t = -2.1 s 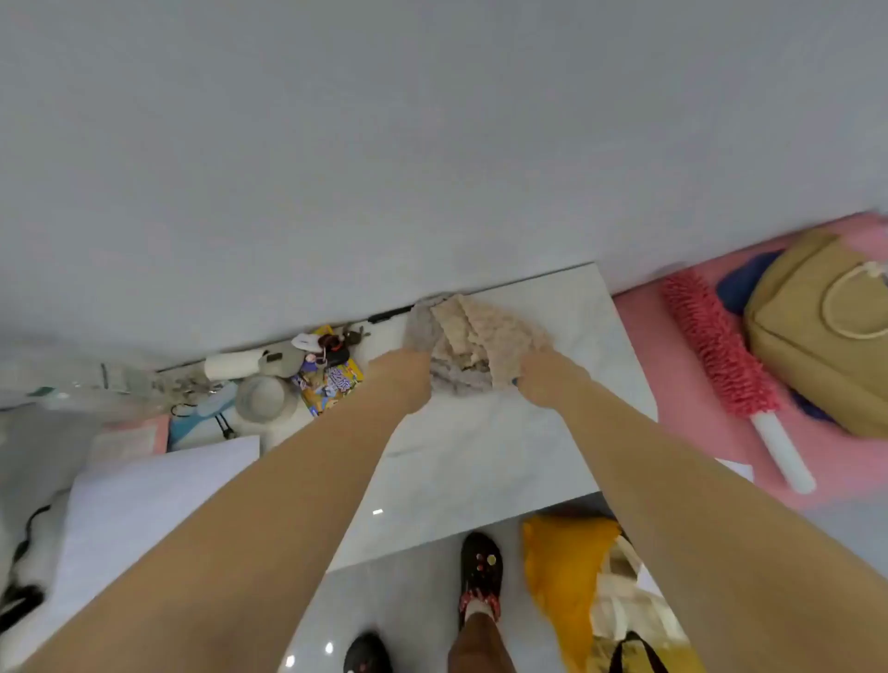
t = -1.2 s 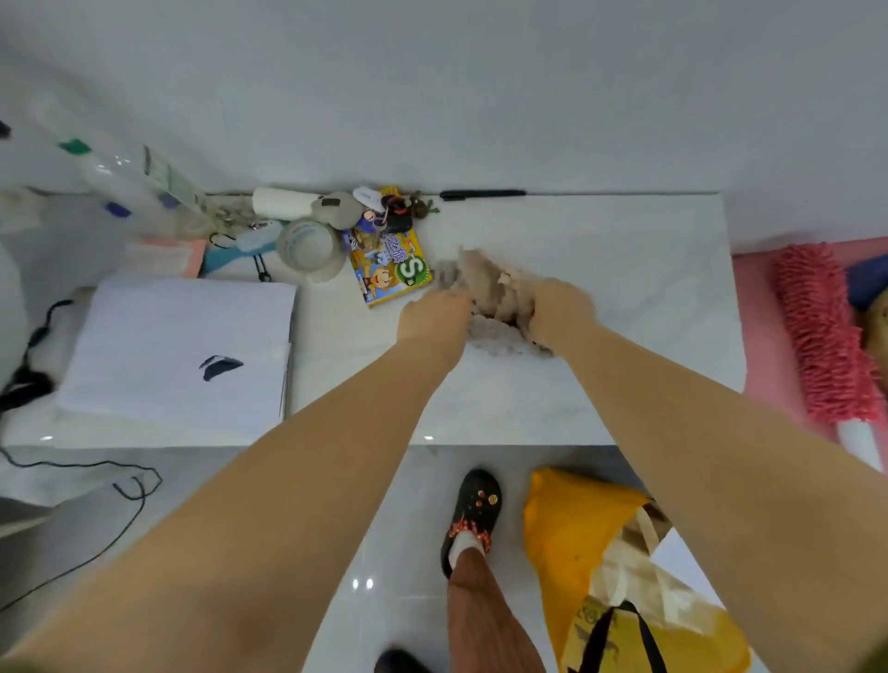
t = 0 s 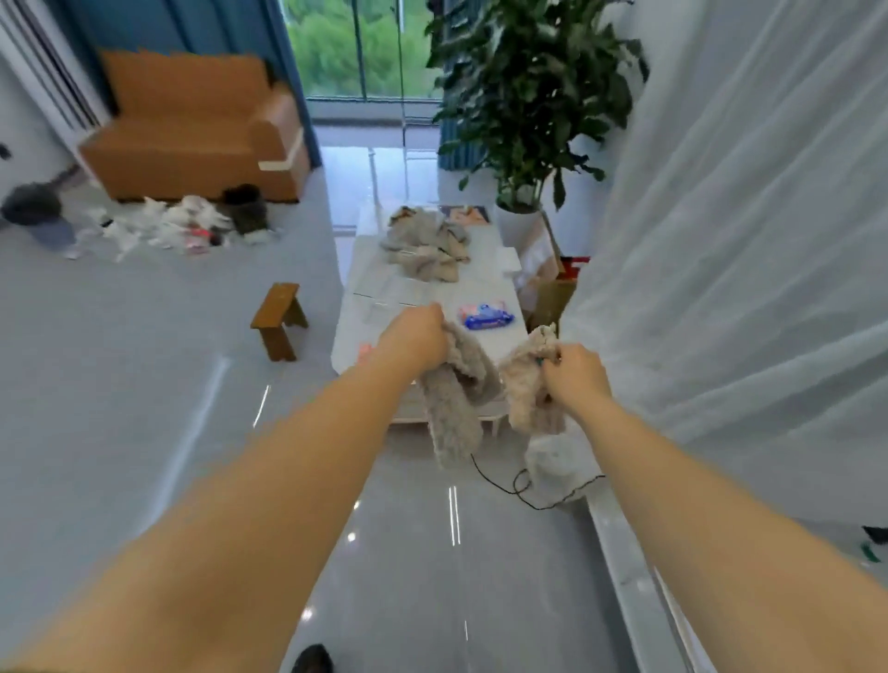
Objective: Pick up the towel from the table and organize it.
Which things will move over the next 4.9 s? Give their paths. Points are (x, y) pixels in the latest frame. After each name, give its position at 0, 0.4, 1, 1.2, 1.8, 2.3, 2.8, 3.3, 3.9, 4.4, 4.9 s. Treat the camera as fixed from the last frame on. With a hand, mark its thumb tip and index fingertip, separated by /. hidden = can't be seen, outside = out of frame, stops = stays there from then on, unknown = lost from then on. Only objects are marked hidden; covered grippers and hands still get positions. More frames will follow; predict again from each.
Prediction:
beige towel: (529, 379) (230, 309) (206, 204) (217, 174) (309, 187) (362, 194) (381, 210) (369, 192) (376, 215) (393, 248) (389, 250)
gray towel: (455, 389) (176, 343) (170, 223) (178, 191) (288, 183) (349, 191) (373, 209) (377, 209) (395, 223) (405, 254) (406, 255)
left hand: (434, 327)/(435, 321) (147, 276)/(155, 276) (133, 168)/(140, 173) (155, 144)/(157, 148) (279, 143)/(283, 150) (350, 153)/(344, 156) (381, 180)/(386, 184) (380, 180)/(377, 185) (378, 206)/(382, 208) (386, 243)/(385, 243) (392, 236)/(394, 237)
right hand: (549, 361)/(548, 367) (251, 278)/(257, 286) (223, 178)/(227, 186) (235, 151)/(236, 158) (325, 175)/(327, 180) (375, 184)/(381, 191) (391, 207)/(390, 213) (370, 196)/(375, 193) (378, 213)/(380, 211) (392, 249)/(386, 244) (396, 249)/(389, 244)

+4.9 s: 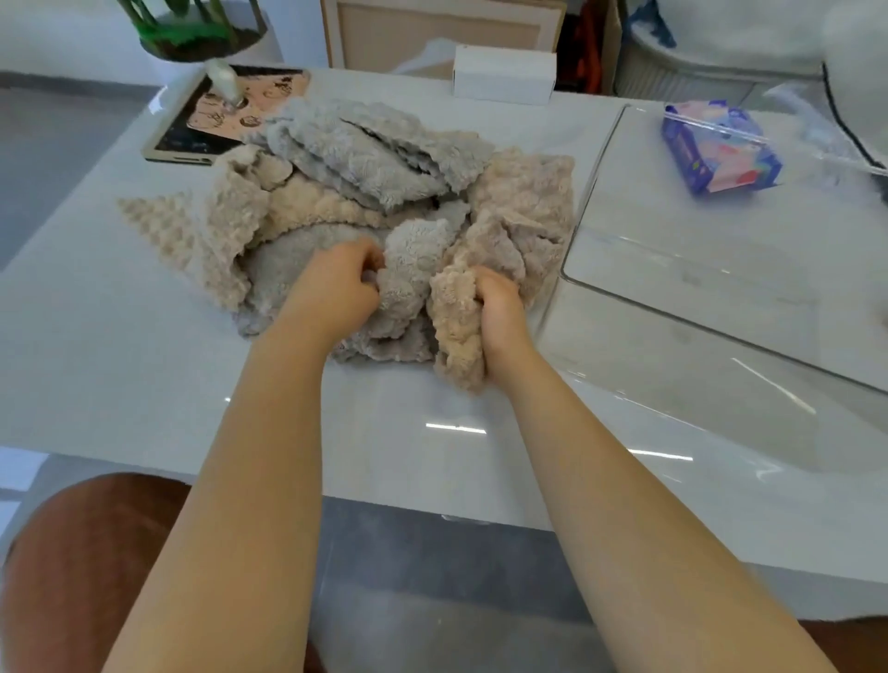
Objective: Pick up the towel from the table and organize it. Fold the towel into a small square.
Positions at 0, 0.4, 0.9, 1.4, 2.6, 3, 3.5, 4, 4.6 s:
beige towel: (469, 303) (479, 306) (493, 335) (488, 405) (287, 379) (356, 390) (372, 336) (417, 262) (417, 254)
gray towel: (402, 284) (419, 309) (444, 189) stops
left hand: (360, 280)/(374, 274) (406, 320)/(426, 285) (452, 336)/(443, 291) (447, 376)/(415, 388) (271, 308)/(282, 295) (334, 385)/(328, 350) (322, 303)/(322, 295) (374, 230)/(374, 219) (374, 230)/(368, 236)
right hand: (464, 275)/(453, 288) (475, 332)/(457, 283) (569, 272)/(511, 267) (557, 403)/(561, 361) (305, 321)/(292, 320) (370, 330)/(394, 349) (410, 345)/(403, 311) (459, 263)/(448, 236) (446, 264)/(445, 236)

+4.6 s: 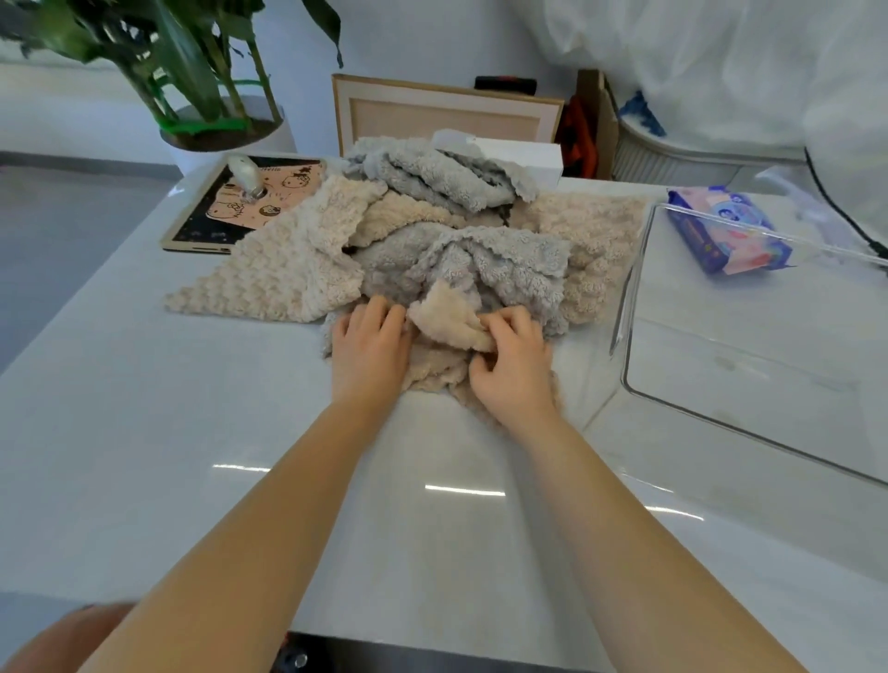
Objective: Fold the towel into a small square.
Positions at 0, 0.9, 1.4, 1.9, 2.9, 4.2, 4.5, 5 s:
beige towel: (447, 347) (425, 502) (406, 482) (399, 419) (419, 488) (419, 484) (425, 486) (379, 488)
left hand: (403, 324)/(395, 329) (331, 565)/(345, 548) (275, 475)/(268, 478) (247, 459)/(271, 462) (309, 455)/(285, 428) (307, 469)/(269, 449) (317, 465)/(294, 489) (461, 573)/(447, 526)
right hand: (478, 357)/(475, 328) (510, 583)/(503, 589) (531, 465)/(513, 454) (519, 453)/(503, 440) (560, 460)/(557, 485) (551, 464)/(565, 444) (544, 480)/(556, 494) (524, 492)/(541, 469)

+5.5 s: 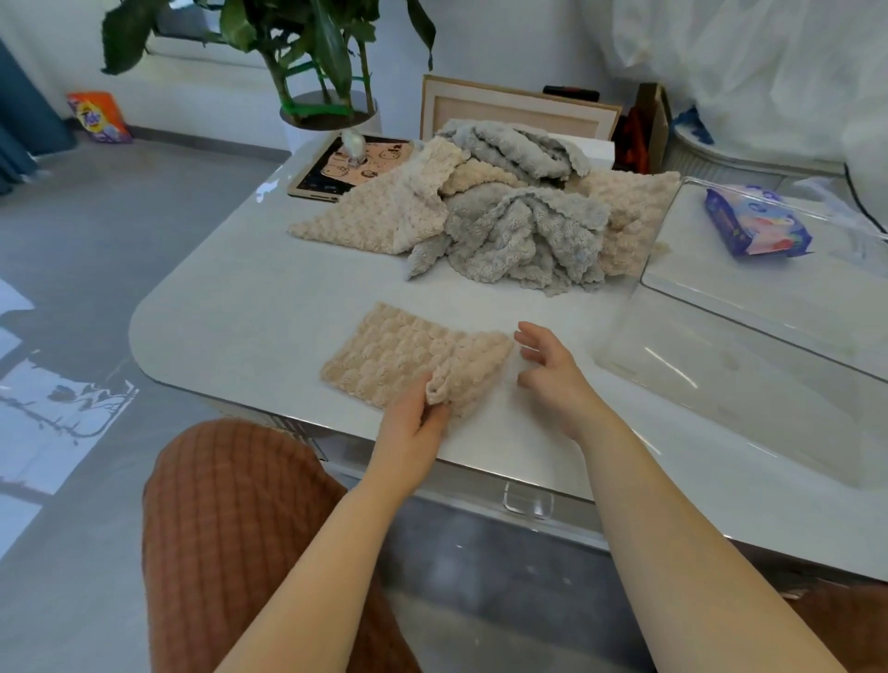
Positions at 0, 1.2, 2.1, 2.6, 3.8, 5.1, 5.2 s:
beige towel: (416, 364) (415, 378) (410, 363) (404, 371) (559, 368) (530, 355) (530, 355)
beige towel: (388, 205) (388, 205) (388, 205) (388, 205) (388, 205) (406, 323) (392, 328)
left hand: (446, 397)/(465, 394) (410, 395)/(413, 407) (364, 362)/(368, 354) (367, 357)/(337, 330) (497, 341)/(488, 331) (390, 327)/(394, 296) (370, 334)/(393, 320)
right hand: (524, 382)/(517, 329) (461, 391)/(435, 362) (455, 332)/(452, 318) (452, 336)/(448, 316) (590, 355)/(594, 347) (428, 357)/(445, 290) (414, 371)/(421, 305)

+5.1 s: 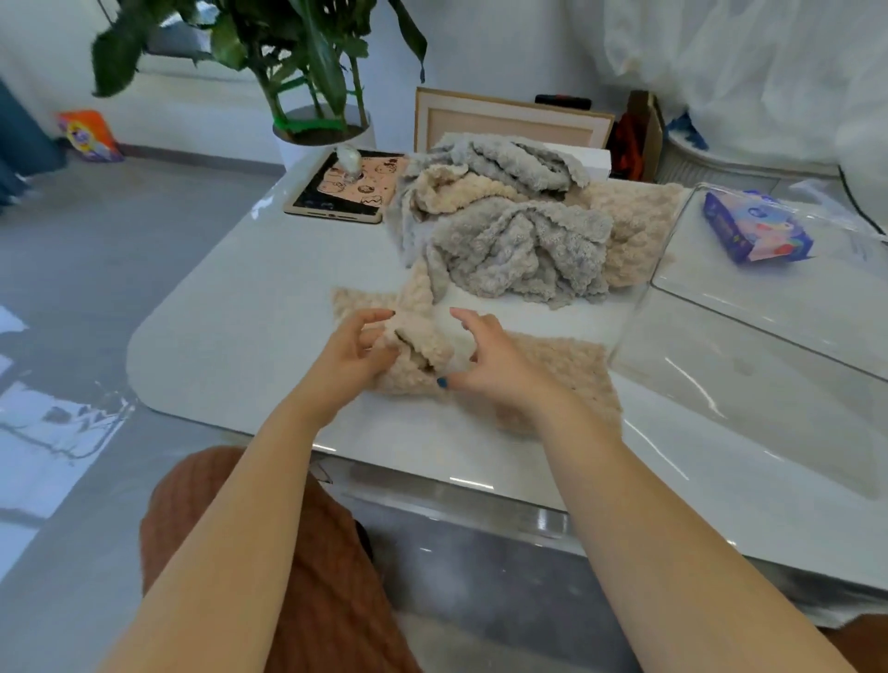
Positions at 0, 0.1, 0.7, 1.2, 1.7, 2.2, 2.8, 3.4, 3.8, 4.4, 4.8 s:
beige towel: (409, 340) (395, 346) (392, 344) (403, 344) (387, 281) (378, 340) (373, 365) (386, 355) (377, 356) (384, 361) (382, 361)
left hand: (396, 349)/(399, 318) (376, 357)/(399, 342) (365, 378)/(374, 338) (334, 369)/(348, 353) (294, 264)/(316, 243) (272, 409)/(294, 400) (275, 356)/(269, 371) (306, 324)/(275, 321) (296, 345)/(260, 365) (283, 350)/(269, 332) (269, 315)/(268, 293)
right hand: (436, 378)/(450, 308) (421, 393)/(427, 324) (424, 372)/(422, 377) (453, 356)/(451, 349) (474, 270)/(461, 264) (486, 378)/(458, 379) (468, 363)/(469, 363) (462, 321)/(471, 320) (457, 342)/(473, 330) (459, 344)/(478, 322) (471, 343)/(459, 320)

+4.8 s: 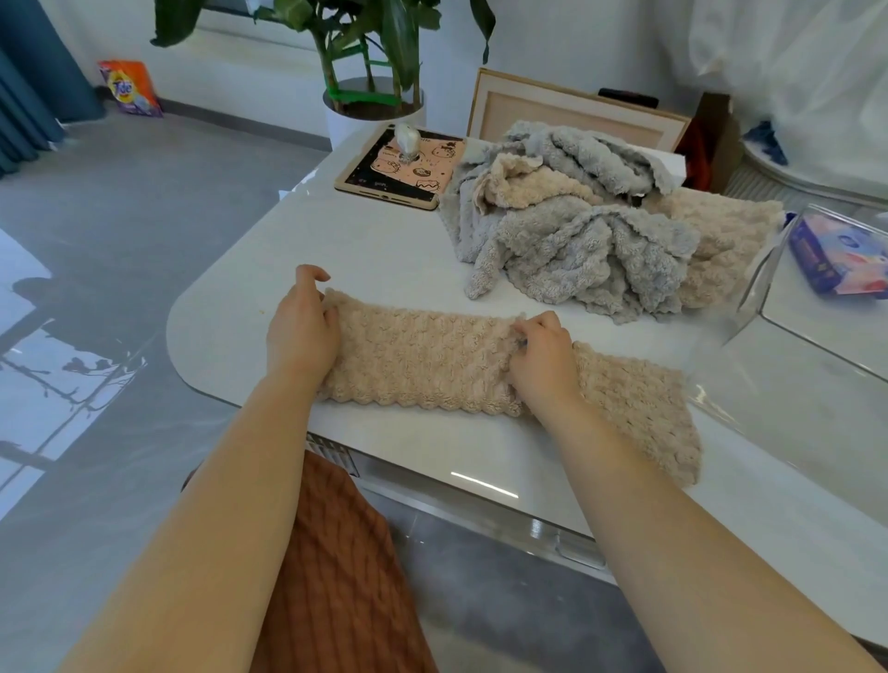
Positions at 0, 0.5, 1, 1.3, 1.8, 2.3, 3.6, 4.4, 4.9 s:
beige towel: (422, 357) (425, 356) (423, 369) (442, 374) (490, 378) (487, 365) (479, 384) (476, 374) (631, 355)
left hand: (321, 300)/(321, 276) (350, 327)/(298, 320) (343, 362)/(309, 345) (375, 350)/(349, 312) (466, 426)/(443, 367) (416, 406)/(443, 371) (435, 423)/(452, 367) (451, 352)/(454, 357) (616, 348)/(584, 334)
right hand: (531, 352)/(517, 324) (519, 364)/(536, 336) (519, 394)/(514, 355) (518, 398)/(500, 374) (515, 379)/(535, 397) (540, 365)/(536, 368) (537, 368)/(537, 374) (513, 373)/(512, 380) (677, 375)/(698, 338)

